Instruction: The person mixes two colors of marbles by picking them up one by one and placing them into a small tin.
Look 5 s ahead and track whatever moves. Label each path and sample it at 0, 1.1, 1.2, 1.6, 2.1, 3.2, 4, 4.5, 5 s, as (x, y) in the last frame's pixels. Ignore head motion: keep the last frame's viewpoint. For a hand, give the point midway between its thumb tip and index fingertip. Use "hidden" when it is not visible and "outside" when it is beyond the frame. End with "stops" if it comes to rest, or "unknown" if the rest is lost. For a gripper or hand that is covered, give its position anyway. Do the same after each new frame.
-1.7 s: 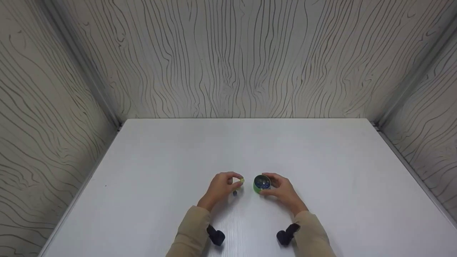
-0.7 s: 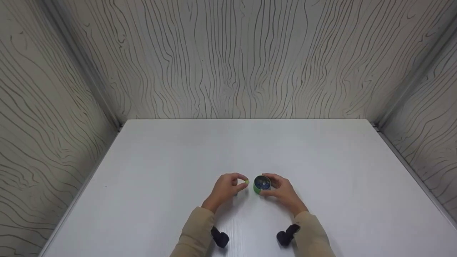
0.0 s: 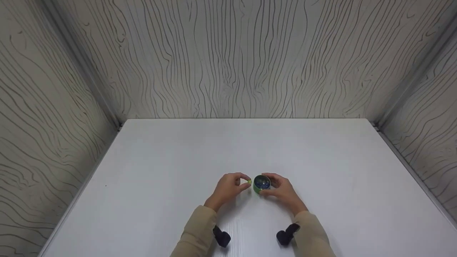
left hand: (256, 188) (261, 189) (261, 189) (262, 189) (262, 189) (262, 190) (255, 186) (246, 187) (239, 187)

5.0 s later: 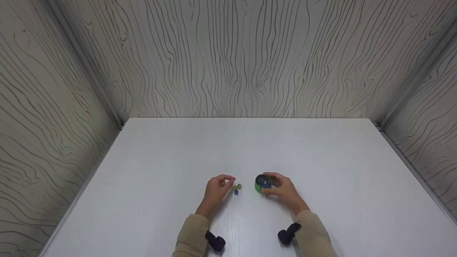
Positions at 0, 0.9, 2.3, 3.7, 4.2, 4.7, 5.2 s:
blue glass marble: (236, 193) (236, 193) (235, 191) (218, 182) (221, 177) (223, 173) (227, 172)
yellow glass marble: (235, 188) (235, 188) (235, 188) (223, 181) (223, 179) (223, 178) hidden
left hand: (240, 186) (240, 191) (241, 199) (225, 190) (226, 184) (228, 181) (232, 178)

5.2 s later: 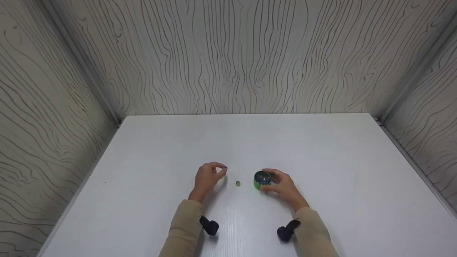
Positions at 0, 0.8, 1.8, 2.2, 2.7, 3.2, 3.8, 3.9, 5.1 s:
blue glass marble: (226, 168) (242, 172) (261, 177) hidden hidden hidden hidden hidden hidden
yellow glass marble: hidden hidden (200, 190) (191, 196) hidden hidden hidden hidden (191, 201)
left hand: (231, 175) (248, 179) (266, 184) (255, 185) (199, 201) (181, 212) (183, 211) (184, 210) (197, 207)

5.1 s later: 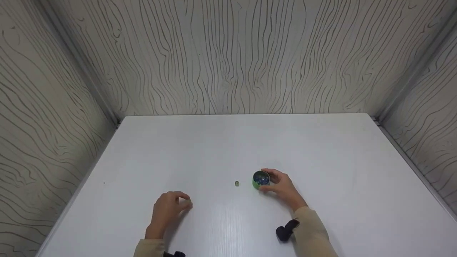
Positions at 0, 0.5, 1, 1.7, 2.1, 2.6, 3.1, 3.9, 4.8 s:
yellow glass marble: (190, 201) (193, 198) (195, 194) (200, 187) (207, 184) (215, 183) (223, 181) (235, 179) (244, 177)
left hand: (196, 207) (200, 204) (202, 201) (207, 194) (213, 191) (221, 189) (230, 187) (242, 186) (251, 183)

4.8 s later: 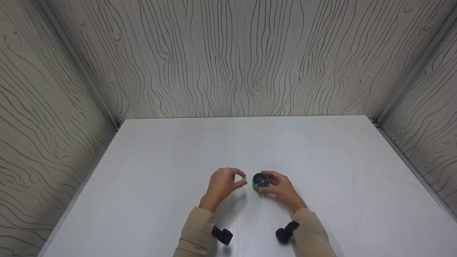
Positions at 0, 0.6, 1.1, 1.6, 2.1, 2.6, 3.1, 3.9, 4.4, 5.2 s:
yellow glass marble: (244, 179) (250, 178) (254, 177) (256, 175) (259, 175) (260, 175) hidden hidden hidden hidden
left hand: (251, 185) (257, 184) (260, 183) (263, 181) (265, 181) (266, 182) (266, 182) (263, 183) (257, 181) (250, 186)

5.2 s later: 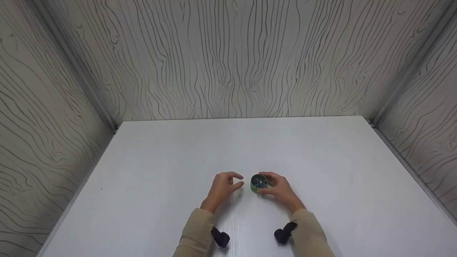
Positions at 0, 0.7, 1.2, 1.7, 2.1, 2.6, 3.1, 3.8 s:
left hand: (249, 187) (241, 192) stops

